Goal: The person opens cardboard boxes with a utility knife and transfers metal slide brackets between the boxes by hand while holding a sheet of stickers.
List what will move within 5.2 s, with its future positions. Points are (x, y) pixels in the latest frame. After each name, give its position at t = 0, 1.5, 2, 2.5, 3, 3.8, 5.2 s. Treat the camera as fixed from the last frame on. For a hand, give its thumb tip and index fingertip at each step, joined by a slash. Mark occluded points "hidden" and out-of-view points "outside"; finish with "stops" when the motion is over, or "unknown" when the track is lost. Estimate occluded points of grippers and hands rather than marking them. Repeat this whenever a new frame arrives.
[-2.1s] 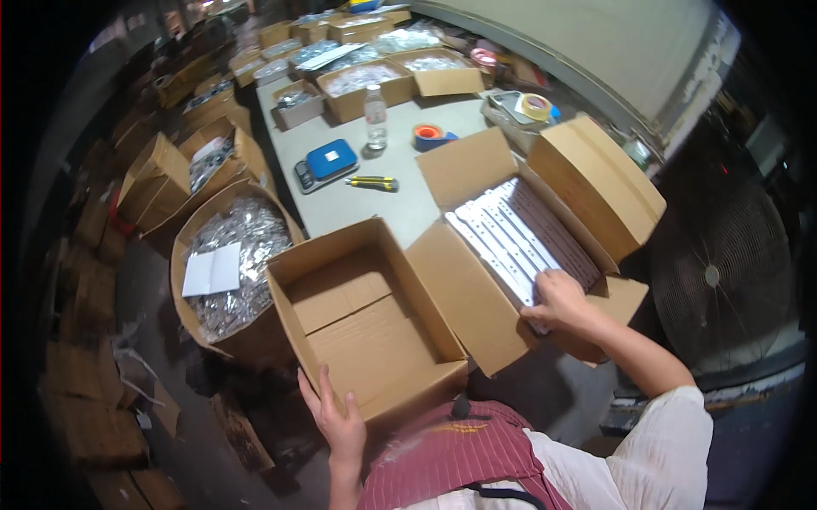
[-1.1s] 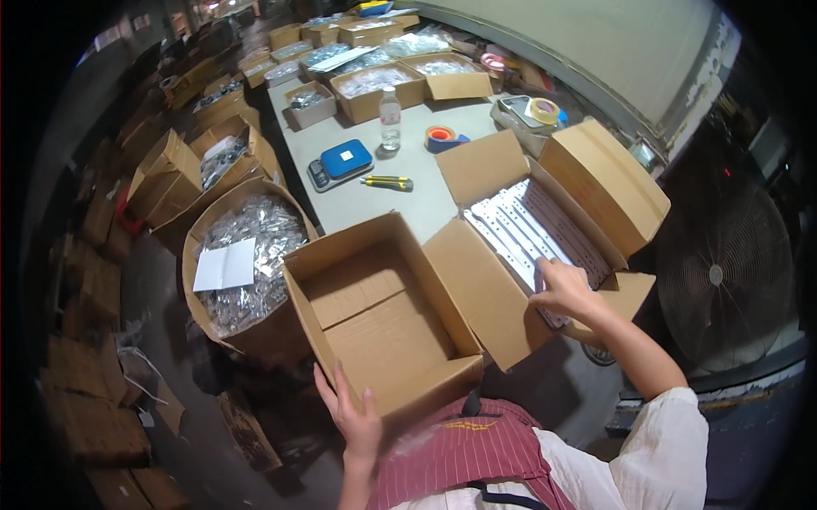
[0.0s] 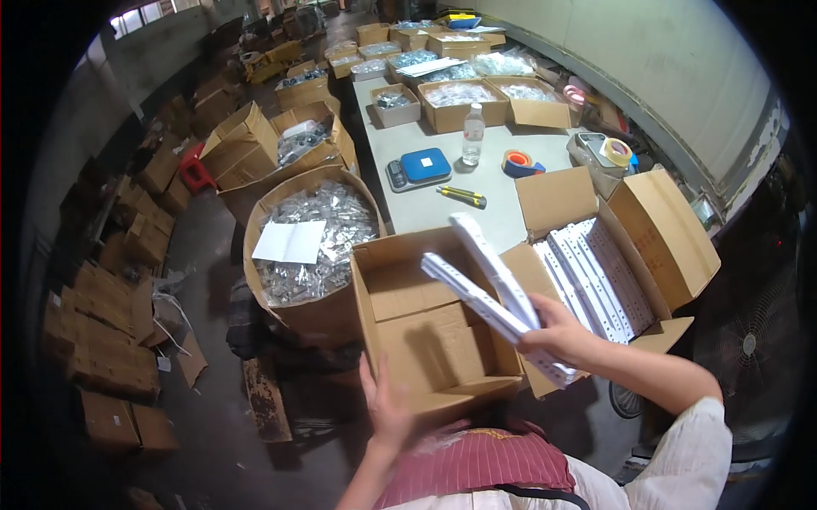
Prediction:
bunch of white metal slide brackets: (498, 300) (469, 310) stops
bunch of white metal slide brackets: hidden (585, 278) (581, 282) (582, 284) (575, 281) (593, 273) (435, 317)
right hand: (518, 339)/(510, 311) (587, 301)/(606, 270) (592, 331)/(614, 298) (582, 334)/(613, 300) (586, 325)/(607, 294) (621, 303)/(612, 279) (417, 336)/(440, 336)

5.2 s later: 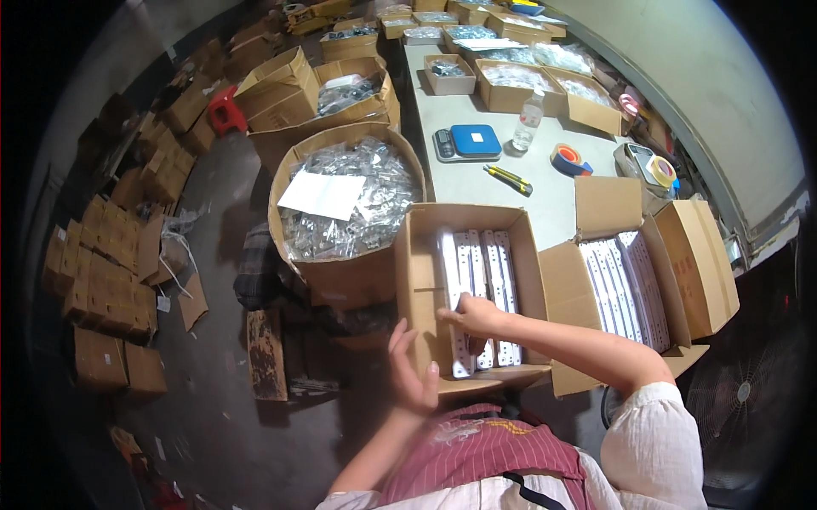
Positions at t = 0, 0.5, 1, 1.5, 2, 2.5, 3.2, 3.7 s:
bunch of white metal slide brackets: hidden hidden (641, 289) (638, 285) (633, 288) (646, 292) (441, 301) (428, 301)
left hand: (433, 366)/(411, 333) (424, 369)/(404, 338) (425, 366)/(405, 336) (420, 368)/(401, 336) (416, 368)/(395, 334) (416, 369)/(399, 338) (423, 367)/(403, 336) (423, 368)/(402, 336)
right hand: (444, 316)/(466, 319) (463, 354)/(454, 334) (615, 291)/(634, 270) (642, 303)/(653, 286) (631, 328)/(652, 313) (646, 329)/(660, 315) (438, 328)/(452, 319) (420, 340)/(429, 303)

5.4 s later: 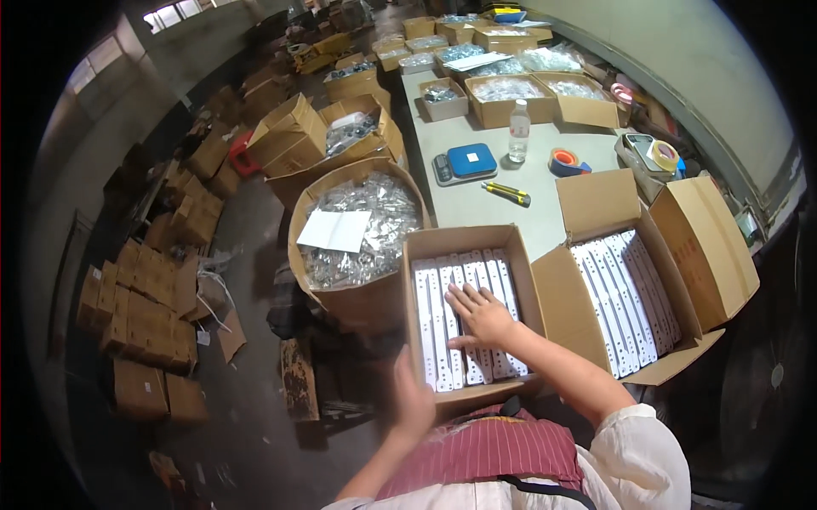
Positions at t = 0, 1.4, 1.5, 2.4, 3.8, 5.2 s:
white sticker sheet: (334, 229) (336, 228) (336, 228) (429, 206) (581, 293) (559, 368)
left hand: (426, 381)/(406, 349) (370, 248)/(345, 229) (363, 246)/(342, 229) (404, 180)/(418, 177) (559, 296)/(553, 273) (540, 336)/(540, 333)

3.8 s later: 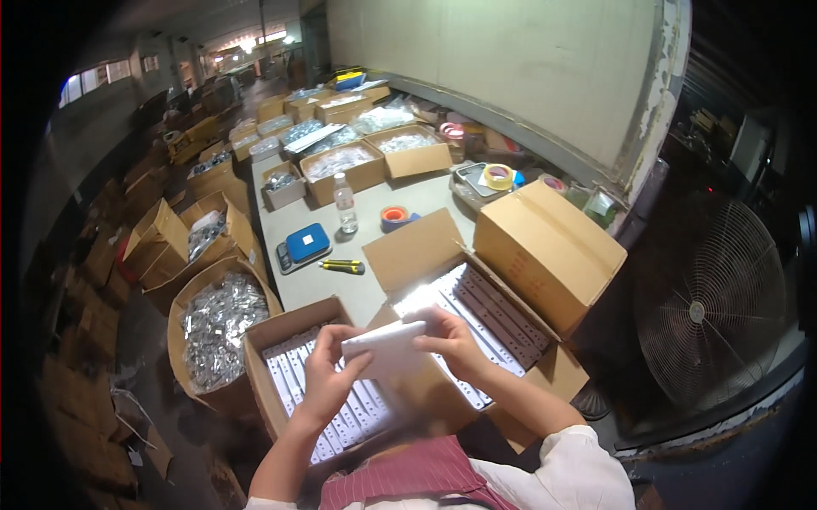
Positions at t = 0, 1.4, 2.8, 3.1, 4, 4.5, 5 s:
white sticker sheet: (384, 351) (396, 420) (377, 425) (375, 427) (362, 418) (360, 421) (367, 433)
left hand: (371, 357)/(359, 339) (377, 395)/(380, 391) (351, 412)/(355, 409) (359, 418)/(360, 410) (368, 418)/(359, 408) (372, 419)/(360, 406) (372, 418)/(368, 413)
right hand: (415, 344)/(407, 320) (421, 354)/(417, 344) (450, 342)/(452, 333) (401, 418)/(400, 400) (398, 402)/(403, 391) (397, 403)/(395, 387) (401, 407)/(403, 399)

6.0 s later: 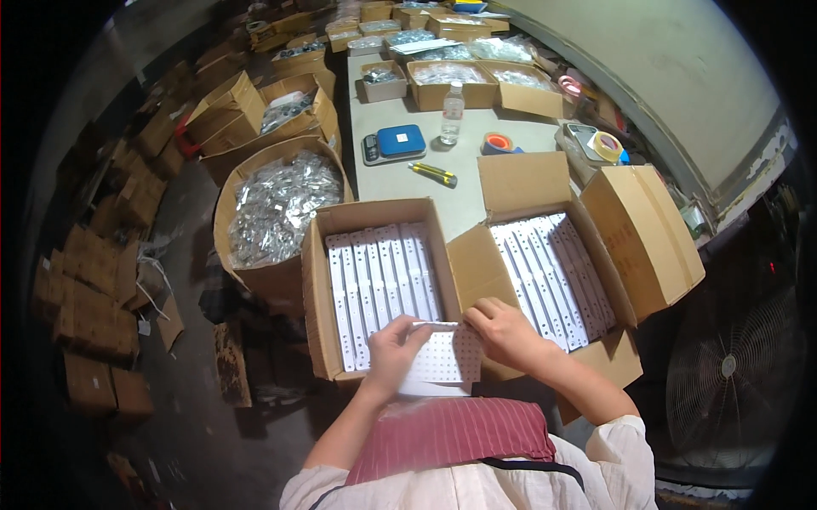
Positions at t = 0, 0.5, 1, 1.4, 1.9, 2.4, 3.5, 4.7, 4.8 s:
right hand: (482, 333)/(472, 323) (544, 292)/(546, 285) (550, 300)/(554, 293) (561, 299)/(558, 292) (572, 286)/(564, 276) (572, 288)/(566, 275) (521, 291)/(517, 288) (583, 284)/(587, 275) (586, 274)/(588, 266)

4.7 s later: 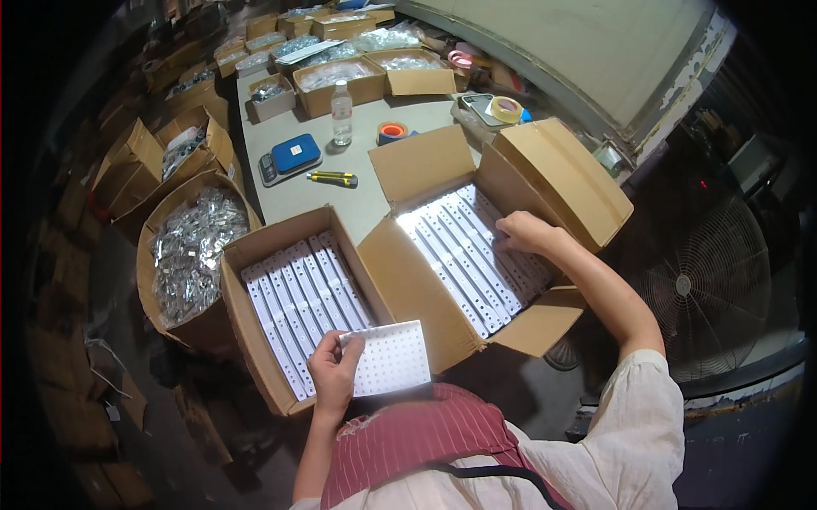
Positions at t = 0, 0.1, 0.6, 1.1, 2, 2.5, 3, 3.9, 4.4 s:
left hand: (358, 339)/(356, 347) (360, 340)/(358, 348) (356, 338)/(357, 343) (359, 341)/(358, 345) (361, 339)/(361, 345) (362, 344)/(361, 348) (354, 337)/(352, 338) (358, 347)/(357, 346) (366, 356)/(363, 351)
right hand: (510, 249)/(512, 239) (511, 239)/(511, 231) (521, 248)/(514, 242) (468, 250)/(472, 243) (488, 249)/(489, 243) (528, 244)/(517, 240) (517, 223)/(513, 220) (518, 283)/(531, 256) (527, 297)/(531, 283)

